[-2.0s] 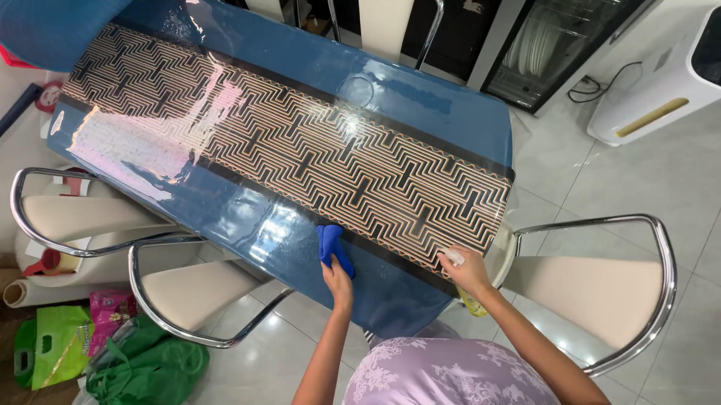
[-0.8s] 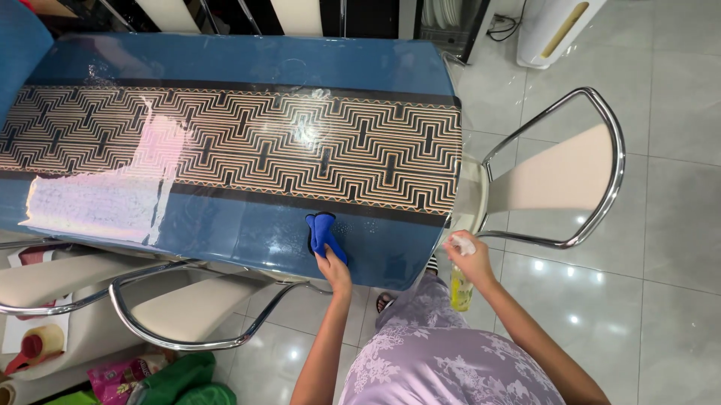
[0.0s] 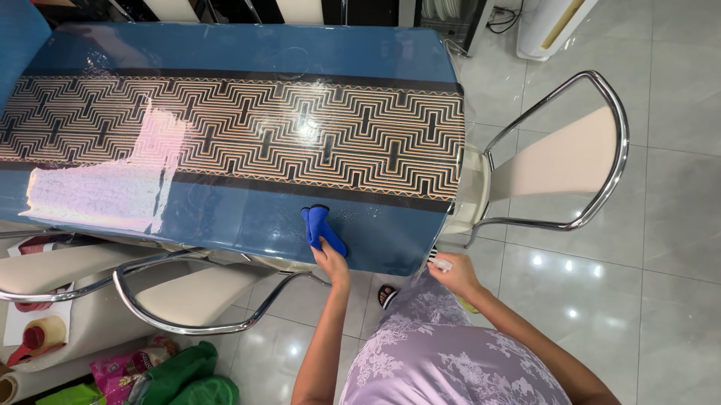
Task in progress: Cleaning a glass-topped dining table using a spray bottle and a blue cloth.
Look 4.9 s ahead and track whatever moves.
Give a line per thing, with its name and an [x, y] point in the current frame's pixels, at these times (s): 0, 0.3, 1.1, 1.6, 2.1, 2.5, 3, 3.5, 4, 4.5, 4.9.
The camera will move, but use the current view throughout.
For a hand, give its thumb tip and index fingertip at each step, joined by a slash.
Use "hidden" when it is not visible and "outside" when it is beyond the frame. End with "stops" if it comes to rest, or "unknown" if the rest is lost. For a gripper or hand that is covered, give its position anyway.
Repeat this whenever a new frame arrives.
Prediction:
blue cloth with black trim: [321, 228] [330, 230] [370, 233] [463, 188] [426, 221] [429, 145] [409, 270] [449, 139] [360, 236] [385, 234] [287, 227]
spray bottle with yellow liquid: [457, 287] [453, 234] [426, 150] [426, 150] [431, 157] [354, 194] [338, 238] [338, 249] [318, 270] [306, 287] [299, 306]
left hand: [320, 238]/[318, 229] [326, 236]/[324, 227] [350, 231]/[358, 227] [388, 226]/[372, 215] [438, 171]/[416, 146] [376, 198]/[357, 188] [357, 238]/[340, 231] [356, 246]/[338, 241] [336, 260]/[317, 259] [332, 272]/[312, 271] [327, 290]/[307, 291]
right hand: [429, 265]/[434, 264] [439, 213]/[439, 210] [435, 189]/[444, 173] [466, 179]/[473, 174] [421, 240]/[409, 220] [424, 165]/[413, 146] [418, 294]/[399, 283] [436, 157]/[431, 140] [377, 242]/[358, 243] [391, 257]/[373, 247] [293, 245]/[276, 239]

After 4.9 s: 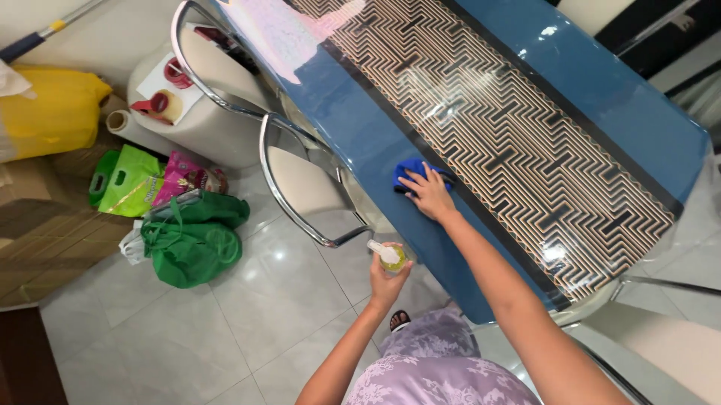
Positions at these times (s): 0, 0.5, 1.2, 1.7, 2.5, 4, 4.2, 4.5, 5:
blue cloth with black trim: [417, 178] [478, 279] [557, 177] [473, 271] [516, 223] [588, 165] [569, 136] [506, 164] [537, 228]
spray bottle with yellow liquid: [390, 255] [386, 256] [422, 240] [454, 214] [461, 213] [469, 221] [471, 223] [481, 227] [474, 229]
left hand: [412, 262]/[397, 247] [408, 264]/[395, 247] [437, 247]/[424, 230] [464, 221]/[453, 205] [474, 227]/[465, 211] [483, 233]/[473, 216] [485, 234]/[475, 217] [494, 234]/[480, 213] [487, 246]/[468, 219]
right hand: [406, 195]/[399, 178] [471, 302]/[460, 284] [534, 185]/[539, 167] [458, 292]/[452, 270] [500, 243]/[497, 220] [555, 178]/[580, 157] [542, 149]/[568, 129] [498, 178]/[498, 158] [557, 218]/[544, 217]

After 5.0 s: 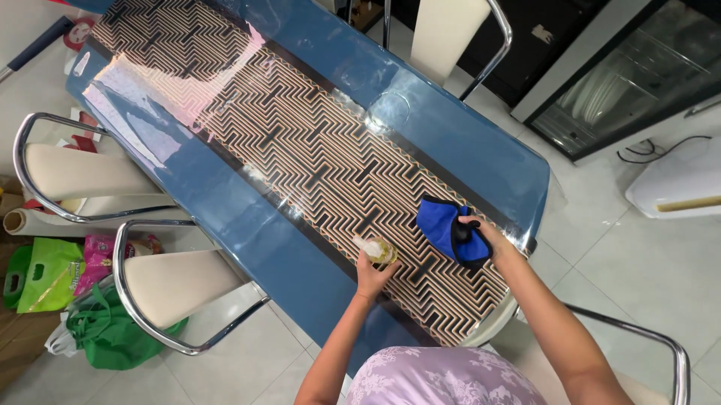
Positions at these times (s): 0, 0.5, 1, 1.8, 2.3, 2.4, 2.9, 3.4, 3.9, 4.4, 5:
blue cloth with black trim: [451, 231] [436, 239] [427, 274] [424, 308] [444, 318] [435, 309] [415, 294] [362, 289] [346, 257] [345, 234] [347, 227]
spray bottle with yellow liquid: [377, 250] [373, 240] [373, 240] [373, 240] [373, 240] [373, 240] [373, 240] [378, 220] [439, 244] [457, 226] [453, 218]
left hand: [399, 261]/[378, 239] [394, 288]/[362, 260] [416, 296]/[414, 273] [434, 326]/[444, 321] [429, 303]/[428, 296] [424, 283]/[425, 285] [400, 285]/[404, 273] [376, 284]/[356, 259] [354, 260]/[342, 238] [353, 232]/[335, 218] [352, 221]/[338, 208]
right hand: [463, 218]/[456, 219] [434, 275]/[431, 253] [458, 265]/[454, 255] [436, 313]/[440, 298] [462, 303]/[458, 290] [454, 304]/[450, 292] [402, 337]/[401, 308] [363, 241]/[375, 196] [412, 213]/[421, 207] [440, 186]/[445, 185] [423, 185]/[431, 187]

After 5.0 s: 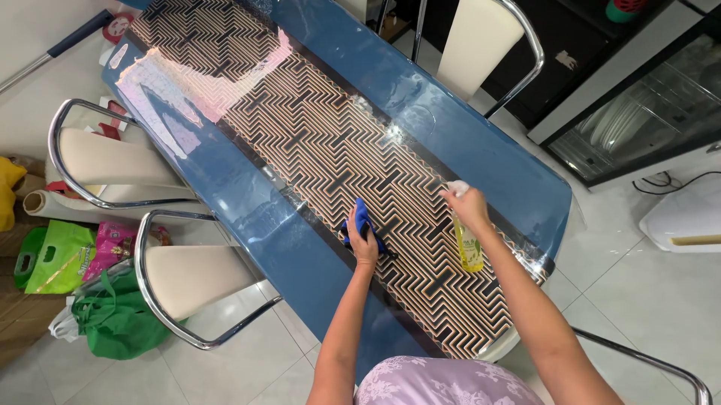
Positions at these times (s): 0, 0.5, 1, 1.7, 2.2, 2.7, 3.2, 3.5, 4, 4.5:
blue cloth with black trim: [362, 227] [309, 253] [263, 238] [265, 206] [302, 201] [331, 204] [330, 199] [329, 218] [342, 250] [346, 259]
spray bottle with yellow liquid: [465, 230] [421, 248] [363, 246] [338, 229] [381, 243] [406, 252] [390, 264] [373, 243] [333, 243] [333, 243]
left hand: [367, 221]/[354, 208] [307, 256]/[301, 249] [266, 238]/[252, 232] [264, 202]/[253, 194] [305, 198]/[297, 184] [335, 203]/[328, 185] [330, 195]/[330, 186] [322, 207]/[328, 204] [333, 235]/[346, 231] [296, 232]/[294, 225]
right hand: [440, 194]/[447, 197] [381, 232]/[389, 224] [332, 216]/[338, 209] [326, 191]/[333, 191] [396, 203]/[402, 205] [418, 210]/[427, 214] [388, 229]/[395, 230] [401, 225]/[409, 217] [367, 278]/[394, 260] [337, 275]/[351, 261]

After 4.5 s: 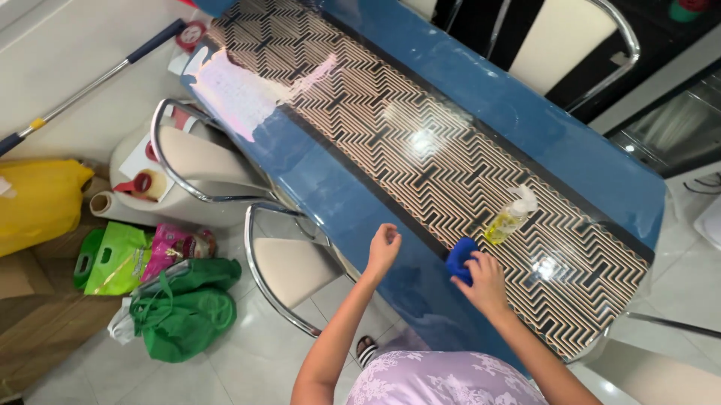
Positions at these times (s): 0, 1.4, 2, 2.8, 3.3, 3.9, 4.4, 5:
blue cloth with black trim: [462, 260] [456, 237] [395, 207] [356, 168] [382, 222] [349, 138] [296, 145] [273, 148]
left hand: [399, 235]/[395, 228] [355, 232]/[356, 222] [330, 187]/[332, 182] [317, 170]/[320, 167] [308, 155]/[311, 154] [293, 141]/[297, 142] [267, 139]/[273, 133] [259, 140]/[266, 129]
right hand: [454, 277]/[467, 262] [442, 242]/[467, 229] [398, 205]/[405, 199] [350, 179]/[362, 163] [368, 231]/[388, 217] [342, 153]/[350, 132] [296, 161]/[298, 138] [257, 171]/[261, 152]

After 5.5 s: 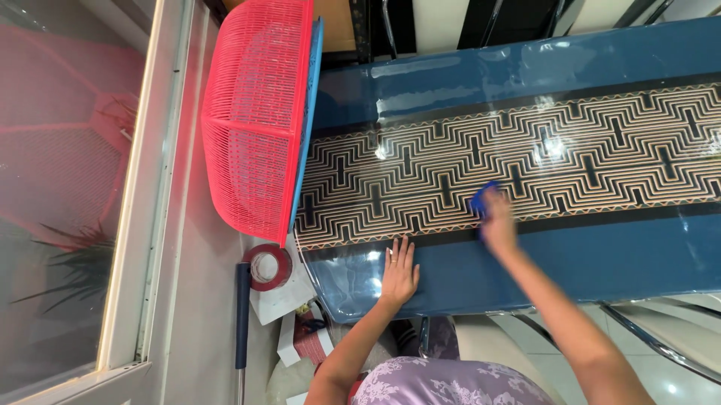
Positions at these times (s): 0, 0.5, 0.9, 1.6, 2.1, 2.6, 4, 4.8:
blue cloth with black trim: [486, 204] [553, 218] [458, 278] [546, 259] [630, 217] [619, 241] [617, 180] [482, 255]
left hand: [416, 264]/[410, 241] [419, 265]/[414, 243] [437, 269]/[435, 247] [534, 279]/[516, 251] [545, 269]/[521, 240] [592, 229]/[576, 211] [626, 178]/[626, 169] [485, 260]/[458, 252]
right hand: [490, 216]/[487, 190] [557, 232]/[552, 210] [466, 294]/[450, 277] [566, 269]/[547, 251] [631, 239]/[627, 211] [639, 255]/[614, 239] outside [659, 208]/[645, 191]

